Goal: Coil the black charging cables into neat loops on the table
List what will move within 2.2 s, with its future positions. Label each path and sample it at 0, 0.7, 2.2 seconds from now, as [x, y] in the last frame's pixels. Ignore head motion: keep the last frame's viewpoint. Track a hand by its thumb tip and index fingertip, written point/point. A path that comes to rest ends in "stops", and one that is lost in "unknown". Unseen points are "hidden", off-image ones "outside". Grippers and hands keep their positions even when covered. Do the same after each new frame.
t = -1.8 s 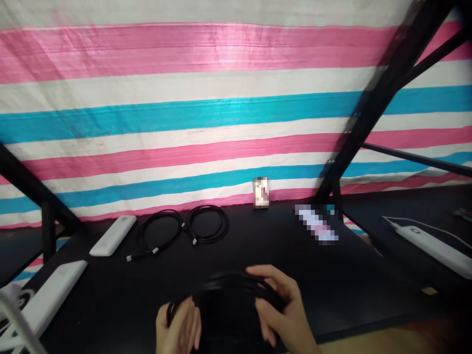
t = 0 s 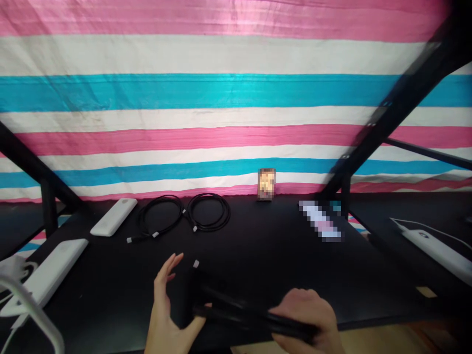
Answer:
black charging cable: [251, 315] [241, 311] [208, 211]
left hand: [200, 296]/[175, 257] [181, 267]/[201, 261] [197, 213]/[198, 217]
right hand: [266, 330]/[267, 322] [288, 325]/[281, 327] [221, 211]/[220, 216]

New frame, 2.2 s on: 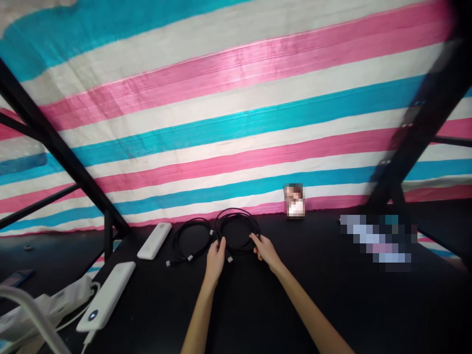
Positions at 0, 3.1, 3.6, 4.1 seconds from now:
black charging cable: [237, 233] [236, 245] stops
black charging cable: [192, 239] outside outside outside
left hand: [227, 235]/[227, 240] outside outside outside
right hand: [250, 233]/[249, 238] outside unknown

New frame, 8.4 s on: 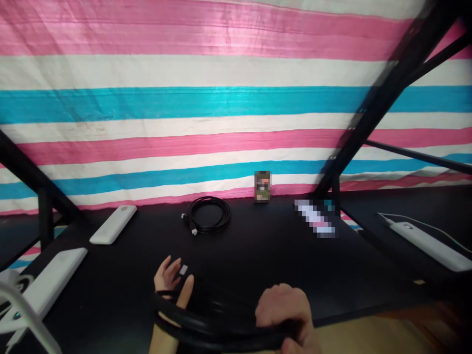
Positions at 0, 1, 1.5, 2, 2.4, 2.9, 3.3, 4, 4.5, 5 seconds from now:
black charging cable: [225, 315] [206, 257] [209, 211] stops
left hand: [191, 269]/[175, 256] [188, 248]/[181, 272] [190, 221]/[190, 224] [186, 228]/[188, 226] [179, 227]/[179, 223] [200, 230]/[202, 220] [189, 227]/[191, 219] [179, 226]/[182, 231] [183, 228]/[187, 230] [194, 227]/[193, 217]
right hand: [271, 338]/[251, 328] [224, 257]/[225, 268] [227, 210]/[230, 210] unknown

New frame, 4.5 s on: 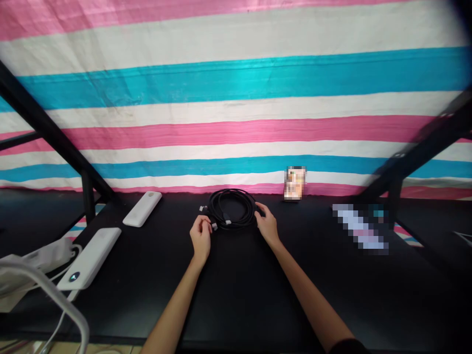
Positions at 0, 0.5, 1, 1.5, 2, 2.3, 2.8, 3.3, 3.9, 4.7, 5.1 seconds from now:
black charging cable: [232, 210] [230, 209] [231, 210] [227, 211] [179, 208] [178, 207] [177, 208] [181, 206] stops
black charging cable: [232, 208] [231, 205] [231, 208] [227, 208] [178, 204] [176, 205] [176, 206] [177, 203] [171, 192] [136, 181] [195, 210]
black charging cable: [232, 212] [231, 212] [231, 212] [227, 213] [179, 210] [177, 209] [177, 210] [181, 211] stops
left hand: [206, 222]/[210, 224] [217, 222]/[216, 211] [232, 233]/[234, 218] [235, 230]/[232, 221] [188, 222]/[188, 214] [187, 219]/[190, 211] [187, 220]/[189, 216] [193, 212]/[189, 211] [179, 192]/[178, 196] [116, 177]/[126, 171] [209, 222]/[210, 210]

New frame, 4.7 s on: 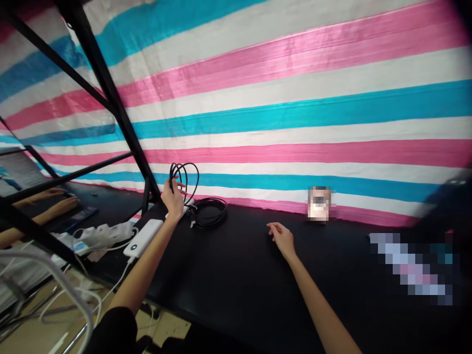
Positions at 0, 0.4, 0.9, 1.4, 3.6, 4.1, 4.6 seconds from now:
black charging cable: [183, 184] [219, 207] [251, 257] [257, 260] [246, 235] [265, 254] [272, 272]
left hand: [173, 179]/[178, 177] [228, 216]/[230, 209] [257, 246]/[258, 237] [243, 233]/[245, 231] [197, 218]/[202, 224] [187, 219]/[194, 225] [183, 217]/[190, 223]
right hand: [271, 225]/[267, 226] [272, 221]/[264, 224] [262, 230]/[259, 228] [265, 226]/[261, 229] [292, 222]/[300, 236] unknown

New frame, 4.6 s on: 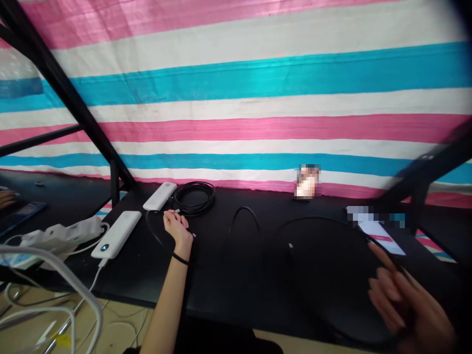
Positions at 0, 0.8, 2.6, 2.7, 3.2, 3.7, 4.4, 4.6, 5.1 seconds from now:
black charging cable: [273, 261] [254, 238] [246, 259] [258, 257] [257, 264] [267, 268] [267, 275] [269, 282] [269, 289]
left hand: [166, 208]/[174, 214] [218, 208]/[223, 210] [235, 223]/[232, 241] [243, 232]/[239, 244] [229, 237]/[221, 260] [247, 250]/[244, 251] [245, 252]/[249, 264] [255, 258]/[256, 273] [254, 255]/[244, 270]
right hand: [381, 270]/[369, 248] [291, 236]/[281, 219] [255, 280]/[250, 283] [275, 264]/[262, 268] [282, 258]/[273, 255] [295, 294]/[274, 293] [282, 257]/[287, 233] [281, 260]/[277, 247] [272, 257]/[271, 264]

